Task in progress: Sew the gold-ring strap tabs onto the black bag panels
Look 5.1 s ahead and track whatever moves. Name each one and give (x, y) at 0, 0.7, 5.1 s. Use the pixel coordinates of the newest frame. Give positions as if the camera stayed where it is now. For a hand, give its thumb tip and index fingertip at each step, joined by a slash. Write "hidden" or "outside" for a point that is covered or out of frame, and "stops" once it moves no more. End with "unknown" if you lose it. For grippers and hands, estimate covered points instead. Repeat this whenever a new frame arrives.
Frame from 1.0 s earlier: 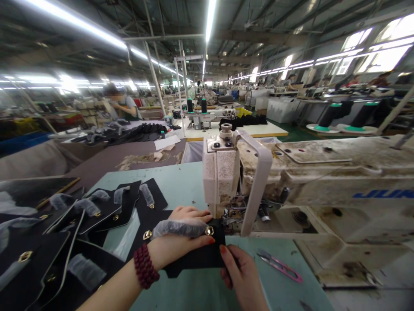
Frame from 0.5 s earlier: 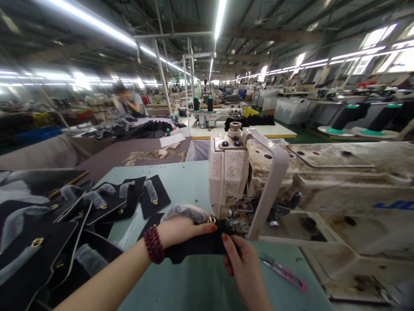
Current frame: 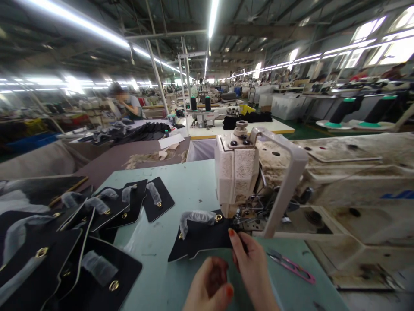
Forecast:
black bag panel with wrapped handle and gold rings: (201, 235) (199, 240) (209, 263)
left hand: (225, 283)/(228, 273) (226, 235)/(226, 262) (224, 222)/(225, 222)
right hand: (231, 232)/(235, 254) (232, 242)/(234, 259) unknown

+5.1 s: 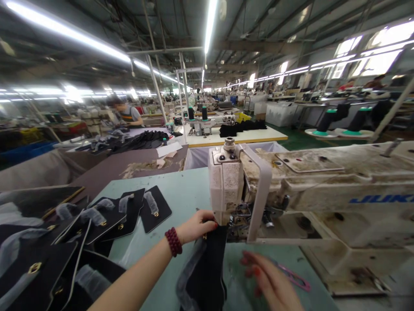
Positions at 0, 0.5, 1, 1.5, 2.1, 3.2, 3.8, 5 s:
black bag panel with wrapped handle and gold rings: (206, 272) (213, 277) (216, 278) (214, 278) (217, 278) (220, 281) (220, 267) (217, 254)
left hand: (220, 230)/(220, 230) (225, 235)/(223, 238) (226, 232)/(224, 237) (226, 231)/(225, 237) (195, 278)/(193, 251) (224, 254)/(227, 258) (223, 237)/(228, 229) (223, 228)/(229, 223)

